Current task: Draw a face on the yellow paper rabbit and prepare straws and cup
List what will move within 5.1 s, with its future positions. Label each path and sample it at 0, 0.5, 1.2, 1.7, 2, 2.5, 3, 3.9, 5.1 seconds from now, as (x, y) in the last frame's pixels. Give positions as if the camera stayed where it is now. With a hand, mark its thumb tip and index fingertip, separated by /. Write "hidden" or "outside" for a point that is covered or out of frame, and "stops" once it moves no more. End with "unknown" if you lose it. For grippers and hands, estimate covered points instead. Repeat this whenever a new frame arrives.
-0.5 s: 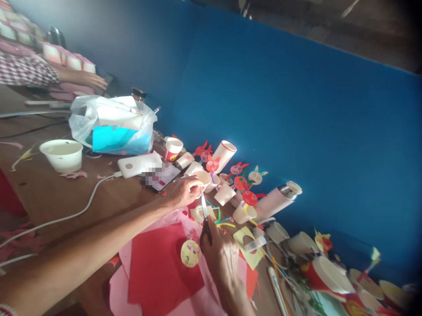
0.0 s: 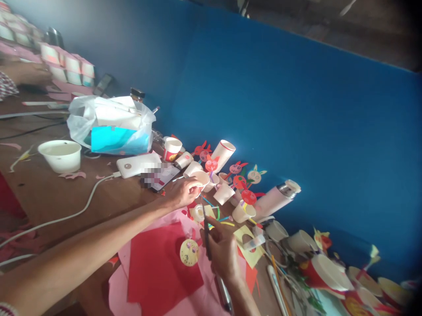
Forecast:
black-handled scissors: (206, 226) (208, 227) (204, 219) (212, 221) (212, 220) (211, 220) (246, 222) (237, 205) (213, 220)
small paper cup: (200, 181) (200, 180) (200, 181) (201, 176) (203, 176) (203, 178) (205, 180) (219, 209) (202, 193)
left hand: (197, 187)/(201, 190) (196, 187)/(202, 188) (197, 188)/(203, 189) (198, 185)/(206, 183) (200, 186)/(205, 184) (199, 187)/(206, 185) (198, 188)/(205, 183) (209, 205)/(217, 199) (199, 182)/(204, 182)
right hand: (201, 230)/(200, 223) (202, 228)/(201, 222) (204, 232)/(203, 218) (213, 222)/(206, 223) (215, 225)/(206, 222) (214, 232)/(211, 216) (238, 225)/(235, 211) (231, 213)/(233, 205) (205, 227)/(205, 219)

